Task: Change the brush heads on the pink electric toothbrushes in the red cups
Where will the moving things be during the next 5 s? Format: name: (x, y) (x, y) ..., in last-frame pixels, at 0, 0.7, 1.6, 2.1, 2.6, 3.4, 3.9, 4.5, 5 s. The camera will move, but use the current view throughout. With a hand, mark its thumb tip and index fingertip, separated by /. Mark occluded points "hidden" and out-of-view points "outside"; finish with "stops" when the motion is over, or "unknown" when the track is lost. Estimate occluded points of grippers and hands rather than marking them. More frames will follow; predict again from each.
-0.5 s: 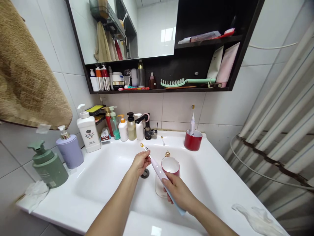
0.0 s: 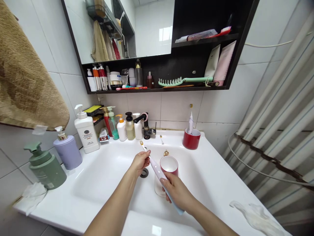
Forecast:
pink and blue electric toothbrush handle: (164, 182) (164, 179) (164, 182) (170, 152) (172, 143) (175, 125) (172, 125) stops
red cup: (169, 167) (169, 167) (169, 167) (171, 175) (173, 160) (175, 138) stops
white brush head with yellow bristles: (143, 146) (148, 143) (150, 142) (174, 123) (173, 121) (175, 109) (171, 109) stops
left hand: (151, 151)/(148, 156) (153, 149)/(155, 154) (155, 148)/(158, 156) (166, 175)/(168, 167) (171, 159)/(171, 155) (174, 138)/(173, 132) (174, 124)/(159, 109) (158, 116)/(173, 131) (157, 144)/(165, 165)
right hand: (162, 178)/(159, 180) (162, 175)/(160, 177) (162, 173)/(158, 178) (168, 148)/(168, 147) (171, 142)/(170, 143) (174, 125)/(174, 124) (181, 125)/(191, 109) (197, 121)/(186, 134) unknown

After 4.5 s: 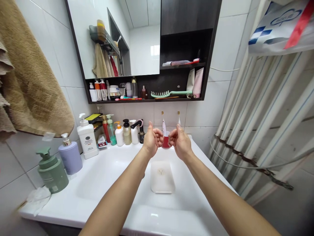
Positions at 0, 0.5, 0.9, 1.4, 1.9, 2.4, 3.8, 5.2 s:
pink electric toothbrush handle with sticker: (179, 122) (179, 122) (179, 122) (174, 154) (162, 151) (149, 160) (146, 162) (150, 164)
red cup: (179, 138) (179, 138) (178, 141) (169, 163) (162, 171) (162, 164) stops
white brush head with tan bristles: (179, 115) (179, 115) (179, 115) (183, 137) (163, 134) (136, 141) (135, 146) (135, 148)
left hand: (151, 122)/(162, 132) (152, 144)/(158, 160) (155, 162)/(157, 172) (160, 155)/(159, 153) (165, 151)/(165, 149) (143, 147)/(145, 149) (140, 150)/(141, 152) (137, 152)/(139, 153)

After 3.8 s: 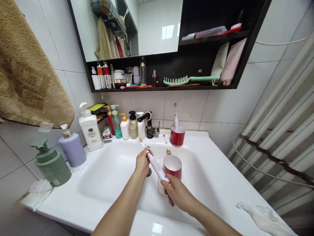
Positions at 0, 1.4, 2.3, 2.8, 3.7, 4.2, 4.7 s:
pink electric toothbrush handle with sticker: (159, 173) (168, 177) (197, 135) (212, 128) (179, 167) (167, 164) (169, 163)
white brush head with grey bristles: (165, 138) (165, 138) (165, 138) (160, 138) (147, 138) (145, 138) (149, 138)
white brush head with tan bristles: (142, 143) (142, 145) hidden hidden (162, 137) stops
right hand: (162, 180)/(165, 186) (165, 182)/(166, 189) (172, 167)/(172, 173) (179, 160)/(175, 164) (167, 176)/(167, 180) (166, 176)/(163, 173) (166, 176)/(164, 173)

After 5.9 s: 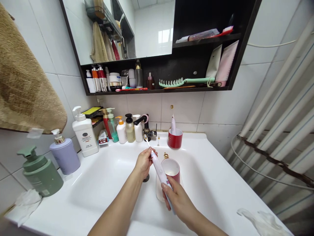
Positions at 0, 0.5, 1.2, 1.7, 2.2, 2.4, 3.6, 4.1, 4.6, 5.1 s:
pink electric toothbrush handle with sticker: (162, 177) (163, 179) (163, 176) (163, 175) (165, 179) (164, 179) (166, 165) (166, 167) (174, 161) (169, 155)
red cup: (171, 170) (171, 170) (171, 170) (171, 170) (171, 170) (171, 170) (171, 170) (171, 170) (171, 170) (172, 179)
white brush head with grey bristles: (147, 142) (148, 141) (149, 139) (148, 141) (150, 139) (150, 139) hidden (155, 146) (166, 126) (166, 132)
right hand: (162, 182)/(161, 184) (162, 180)/(161, 186) (163, 180)/(161, 183) (162, 181)/(160, 181) (167, 176)/(159, 179) (165, 177)/(160, 182) (170, 177)/(171, 175) (170, 180)/(168, 177) (173, 165)/(169, 162) (167, 156)/(167, 161)

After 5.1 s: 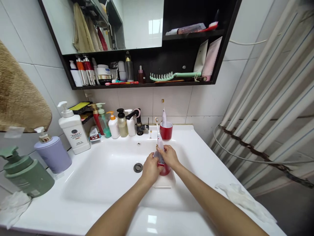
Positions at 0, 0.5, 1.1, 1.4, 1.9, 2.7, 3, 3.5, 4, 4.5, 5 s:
pink and blue electric toothbrush handle: (164, 119) (164, 119) (164, 119) (164, 119) (164, 146) (169, 172) (164, 170) (158, 166) (158, 177) (161, 165) (161, 158)
pink electric toothbrush handle with sticker: (160, 146) (175, 135) (182, 118) stops
red cup: (166, 130) (166, 130) (166, 130) (168, 132) (167, 164) (163, 160) stops
red cup: (163, 166) (179, 154) (184, 134) (181, 131) stops
white brush head with grey bristles: (158, 125) (174, 116) (182, 104) stops
white brush head with yellow bristles: (163, 104) (163, 104) (163, 104) (163, 104) (163, 126) (150, 134) (143, 137) (138, 139) (130, 138) (147, 133) (158, 131)
left hand: (161, 168)/(160, 164) (178, 154)/(178, 152) (181, 130)/(182, 127) (170, 131)/(170, 129) (166, 164)/(168, 161) (148, 146)/(154, 146) (149, 145)/(150, 146) (144, 143)/(145, 145) (138, 141)/(138, 144) (151, 140)/(151, 141) (158, 134)/(157, 134)
right hand: (159, 147)/(159, 151) (173, 138)/(175, 145) (177, 121)/(182, 127) (179, 119)/(182, 122) (162, 143)/(162, 143) (161, 154)/(159, 162) (157, 161)/(159, 168) (155, 165)/(155, 170) (153, 170)/(154, 175) (157, 161)/(155, 164) (161, 157)/(157, 156)

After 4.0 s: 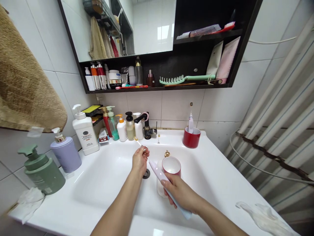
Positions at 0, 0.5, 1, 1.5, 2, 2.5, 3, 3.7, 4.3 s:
pink and blue electric toothbrush handle: (168, 187) (171, 174) (171, 165) (173, 170) (169, 181) stops
white brush head with yellow bristles: (138, 142) (156, 138) (166, 137) (165, 139) stops
white brush head with tan bristles: (158, 138) (158, 138) (156, 138) (152, 139) (148, 141) (149, 141) (150, 140) (152, 141) (154, 141)
left hand: (146, 146)/(146, 149) (160, 145)/(159, 147) (166, 139)/(165, 139) unknown
right hand: (162, 178)/(163, 185) (167, 169)/(165, 172) (172, 165)/(166, 164) (171, 167)/(167, 167) (165, 174)/(164, 180) (165, 173)/(165, 180) (165, 173)/(164, 177) (165, 173)/(163, 175) (166, 171)/(166, 178)

